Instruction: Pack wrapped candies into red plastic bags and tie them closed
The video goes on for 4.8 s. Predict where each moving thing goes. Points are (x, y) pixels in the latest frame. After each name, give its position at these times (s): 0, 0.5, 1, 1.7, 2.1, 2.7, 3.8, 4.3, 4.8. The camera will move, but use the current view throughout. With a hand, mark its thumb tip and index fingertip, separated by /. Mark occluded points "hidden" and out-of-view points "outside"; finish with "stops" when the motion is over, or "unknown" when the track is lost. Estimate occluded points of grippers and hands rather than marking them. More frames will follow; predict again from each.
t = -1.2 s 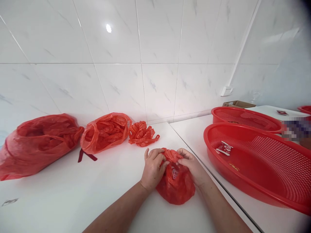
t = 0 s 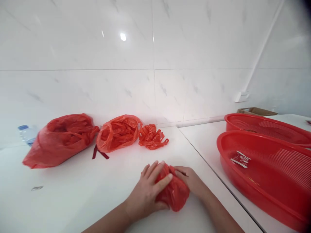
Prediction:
small red plastic bag: (173, 189) (119, 181) (31, 193) stops
small red plastic bag: (155, 138) (155, 138) (155, 138) (158, 143) (168, 143) (176, 147) (169, 154) (172, 153) (174, 152)
left hand: (167, 206)/(172, 176) (112, 186)/(121, 174) (91, 182)/(92, 171) (158, 154)/(159, 144) (149, 146)/(148, 136) (161, 152)/(159, 139) (152, 145)/(153, 145) (142, 141)/(135, 135) (178, 172)/(179, 165)
right hand: (174, 169)/(169, 173) (178, 167)/(175, 166) (168, 162)/(166, 157) (157, 159)/(156, 158) (179, 153)/(179, 158) (179, 163)/(175, 156) (172, 166)/(169, 166) unknown

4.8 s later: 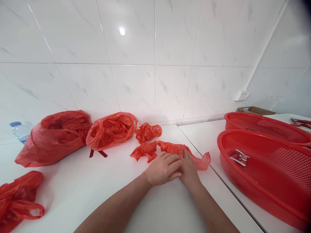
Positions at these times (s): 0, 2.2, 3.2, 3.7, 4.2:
small red plastic bag: (174, 151) (179, 170) (181, 164) (180, 166) (181, 172)
left hand: (178, 171)/(179, 164) (164, 166)/(163, 158) (159, 152)/(159, 148) (160, 154)/(160, 152) (159, 152)/(161, 154)
right hand: (175, 166)/(177, 153) (197, 151)/(194, 156) (234, 149)/(235, 147) unknown

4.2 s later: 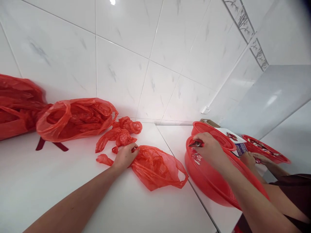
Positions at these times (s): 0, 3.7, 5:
small red plastic bag: (155, 168) (158, 174) (158, 174)
black wrapped candy: (196, 144) (140, 172) (140, 172)
dark red candy packet: hidden (198, 147) (169, 181)
right hand: (194, 148)/(193, 146) (198, 152)/(196, 152) (168, 150)/(168, 147)

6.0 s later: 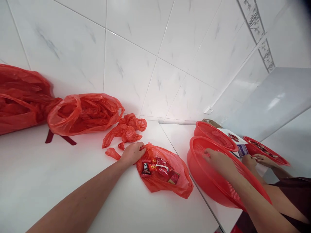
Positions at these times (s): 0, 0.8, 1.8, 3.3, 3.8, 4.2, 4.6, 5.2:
small red plastic bag: (163, 171) (161, 171) (157, 160) (153, 165) (153, 175) (155, 173) (157, 172) (155, 169)
left hand: (144, 149)/(142, 152) (137, 157)/(139, 148) (125, 157)/(128, 150) unknown
right hand: (204, 153)/(206, 154) (195, 193)/(195, 201) (172, 175)/(195, 152) (168, 147)/(167, 154) (148, 164)/(149, 146) (152, 152)/(152, 155) (156, 149)/(153, 151) (158, 154)/(154, 153)

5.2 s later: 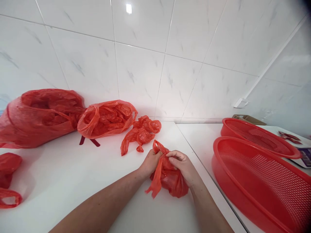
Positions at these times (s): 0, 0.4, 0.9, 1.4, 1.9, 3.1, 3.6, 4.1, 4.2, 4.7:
left hand: (167, 151)/(167, 157) (168, 152)/(170, 152) (171, 156)/(174, 153) (169, 156)/(173, 154) (169, 159)/(175, 156) (174, 168)/(176, 152) (165, 150)/(165, 154) (166, 150)/(166, 154) (167, 151)/(166, 155) (171, 156)/(167, 160)
right hand: (171, 157)/(168, 156) (173, 159)/(171, 153) (174, 157)/(172, 156) (173, 159)/(171, 153) (174, 159)/(171, 154) (177, 159)/(178, 159) (173, 158)/(174, 160) (172, 157)/(172, 157) (171, 158)/(172, 158) (173, 156)/(173, 156)

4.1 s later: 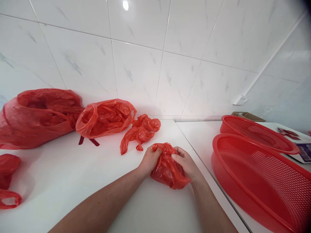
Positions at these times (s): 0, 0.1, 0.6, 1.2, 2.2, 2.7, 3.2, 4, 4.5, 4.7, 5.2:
small red plastic bag: (168, 168) (168, 169) (169, 170) (171, 170) (178, 170) (177, 170) (175, 162) (174, 166) (168, 182) (153, 187) (55, 176)
left hand: (165, 148)/(165, 152) (166, 149)/(165, 153) (170, 154)/(167, 158) (168, 154)/(171, 154) (192, 193)/(185, 198) (192, 194)/(185, 189) (179, 168)/(180, 167) (192, 192)/(190, 176) (175, 197)/(175, 179) (158, 194)/(156, 189) (73, 166)/(73, 156)
right hand: (171, 155)/(172, 155) (170, 156)/(171, 156) (172, 154)/(172, 154) (179, 149)/(180, 147) (192, 153)/(190, 149) (194, 147)/(190, 150) (186, 149)/(180, 147) (180, 150)/(178, 154) (178, 150)/(174, 157) (176, 150)/(171, 156) (171, 150)/(169, 156)

